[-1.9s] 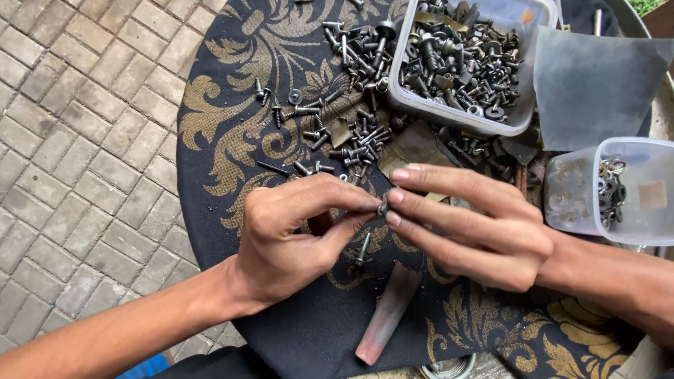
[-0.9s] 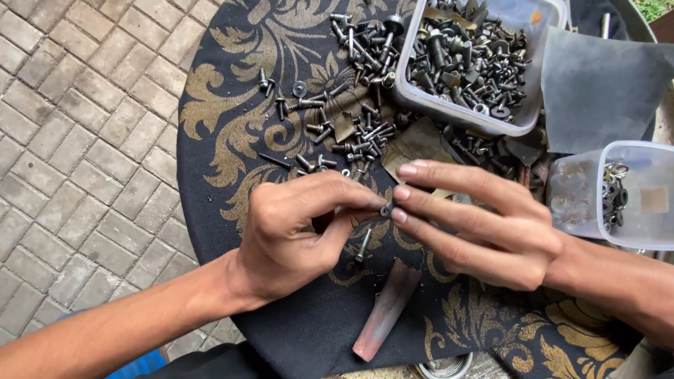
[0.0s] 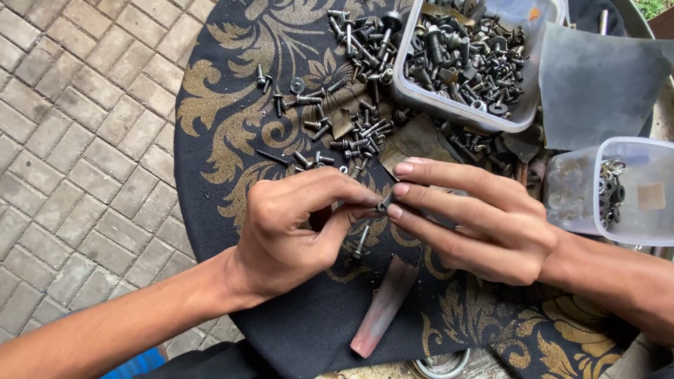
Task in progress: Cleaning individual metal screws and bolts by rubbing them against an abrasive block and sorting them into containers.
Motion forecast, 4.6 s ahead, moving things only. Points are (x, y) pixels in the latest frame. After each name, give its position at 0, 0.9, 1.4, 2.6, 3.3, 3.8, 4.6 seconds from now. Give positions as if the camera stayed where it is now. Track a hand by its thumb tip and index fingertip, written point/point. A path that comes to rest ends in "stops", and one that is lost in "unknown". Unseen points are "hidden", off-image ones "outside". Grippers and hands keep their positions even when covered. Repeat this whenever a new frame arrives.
small folded gray sandpaper piece: (389, 197) (390, 197) (385, 205) (383, 215) (388, 203) (385, 202) (404, 194)
left hand: (361, 197)/(372, 203) (361, 200)/(374, 203) (356, 201)/(376, 206) (352, 203)/(373, 213) stops
right hand: (426, 236)/(392, 210) (414, 232)/(394, 213) (401, 244)/(388, 225) (395, 260)/(385, 245) (418, 238)/(396, 211) (397, 240)/(385, 224) (450, 230)/(405, 200)

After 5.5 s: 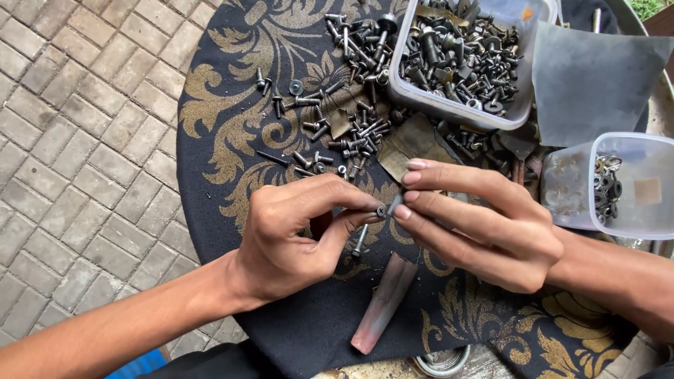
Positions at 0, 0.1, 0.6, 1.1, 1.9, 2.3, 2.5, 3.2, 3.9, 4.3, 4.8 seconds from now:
small folded gray sandpaper piece: (395, 204) (387, 206) (387, 199) (384, 202) (390, 199) (394, 197) (400, 187) (390, 191) (387, 195) (405, 187) (399, 190)
left hand: (367, 207)/(374, 209) (368, 206)/(374, 210) (360, 204)/(372, 207) (361, 206)/(372, 206) (368, 208)/(376, 209) (371, 211)/(377, 214) (376, 206)/(374, 204) (372, 201)/(375, 201) (366, 206)/(379, 209) (379, 205)/(380, 201) (373, 198)/(379, 196)
right hand: (411, 232)/(394, 211) (406, 232)/(391, 218) (407, 229)/(386, 207) (396, 230)/(383, 217) (395, 220)/(389, 211) (412, 226)/(394, 209) (435, 208)/(402, 186) (432, 229)/(394, 205) (394, 204)/(391, 193) (433, 195)/(412, 178) (428, 215)/(402, 201)

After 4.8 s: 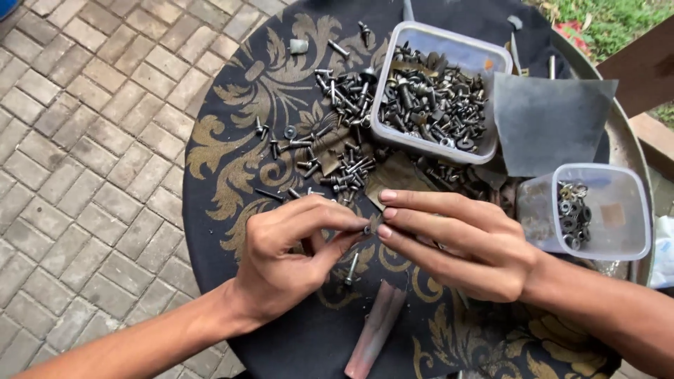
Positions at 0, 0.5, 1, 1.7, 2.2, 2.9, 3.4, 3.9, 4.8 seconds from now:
small folded gray sandpaper piece: (377, 222) (368, 231) (365, 225) (366, 227) (367, 222) (367, 226) (367, 226) (366, 229) (364, 238)
right hand: (403, 243)/(380, 232) (379, 257)/(368, 248) (393, 248)/(367, 236) (412, 261)/(369, 238) (417, 255)/(368, 231) (412, 270)/(368, 237) (406, 267)/(367, 241) (374, 259)/(368, 249) (377, 270)/(365, 258)

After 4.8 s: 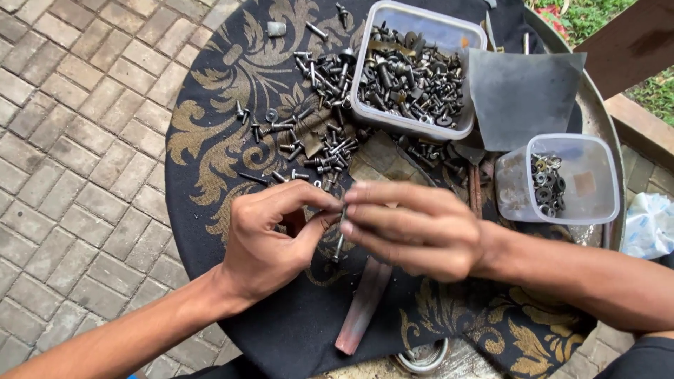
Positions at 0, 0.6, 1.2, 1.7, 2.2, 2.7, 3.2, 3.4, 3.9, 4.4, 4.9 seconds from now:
small folded gray sandpaper piece: (344, 211) (344, 207) (348, 199) (349, 194) (348, 197) (347, 199) (341, 216) (341, 211) (342, 218) (355, 197) (370, 191)
right hand: (359, 240)/(346, 229) (369, 237)/(347, 224) (393, 236)/(349, 210) (398, 222)/(350, 204) (385, 223)/(349, 205) (372, 228)/(348, 210) (348, 234)/(341, 232) (354, 236)/(341, 225) (355, 243)/(343, 238) (392, 205)/(358, 201) (386, 206)/(369, 194)

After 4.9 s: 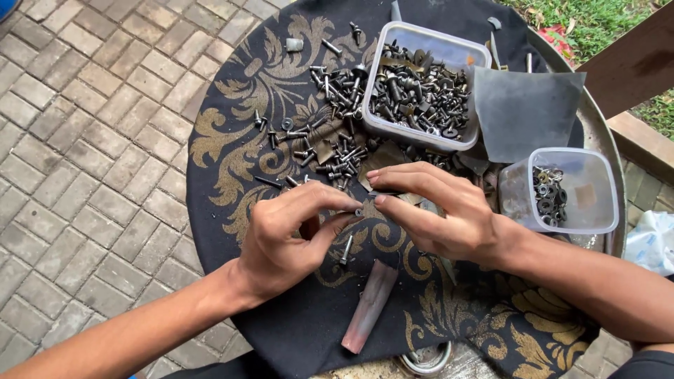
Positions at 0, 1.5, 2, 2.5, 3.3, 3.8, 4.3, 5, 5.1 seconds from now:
small metal screw: (358, 213) (365, 222) (358, 211) (362, 204) (360, 198) (361, 200) (358, 200) (357, 213) (356, 211)
small folded gray sandpaper piece: (379, 194) (389, 199) (377, 185) (383, 193) (385, 187) (373, 187) (365, 195) (360, 197) (361, 203)
left hand: (353, 214)/(356, 210) (354, 221)/(361, 217) (351, 211)/(356, 211) (357, 208)/(359, 205) (357, 202)/(359, 199) (358, 202)/(360, 194) (355, 203)/(355, 197) (347, 211)/(353, 209) (342, 210)/(353, 209)
right hand: (394, 208)/(378, 197) (380, 206)/(392, 199) (393, 192)/(373, 187) (400, 197)/(384, 193) (396, 188)/(394, 180) (384, 204)/(376, 195) (382, 216)/(367, 201) (377, 228)/(362, 211) (374, 235)/(366, 217)

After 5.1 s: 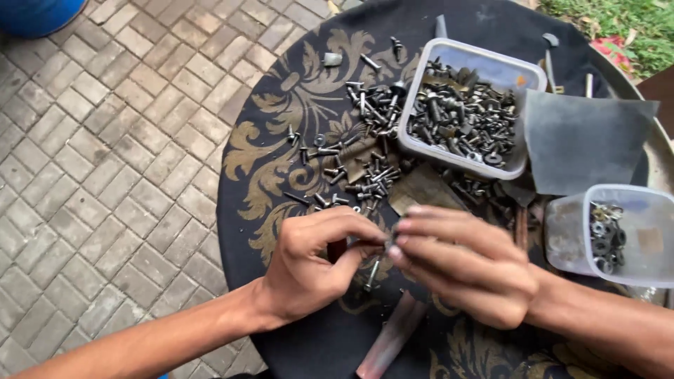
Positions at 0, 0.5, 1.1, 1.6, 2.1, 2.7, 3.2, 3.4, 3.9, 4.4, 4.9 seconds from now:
small folded gray sandpaper piece: (392, 237) (402, 231) (401, 225) (389, 235) (391, 241) (393, 242) (388, 249) (388, 250) (385, 253) (389, 246) (385, 256)
left hand: (370, 240)/(383, 241) (378, 239)/(384, 242) (378, 232)/(385, 229) (369, 236)/(380, 241) (366, 242)/(379, 248) (366, 243)/(380, 248) (363, 243)/(379, 248) (363, 245)/(379, 251) (370, 246)/(376, 253) (375, 250)/(379, 248) (377, 251)/(378, 254)
right hand: (403, 273)/(396, 254) (442, 264)/(401, 240) (432, 242)/(403, 230) (411, 270)/(391, 252) (410, 263)/(392, 254) (411, 262)/(395, 253) (409, 272)/(389, 262) (400, 273)/(388, 265) (409, 272)/(388, 264) (411, 267)/(390, 255) (408, 271)/(390, 265)

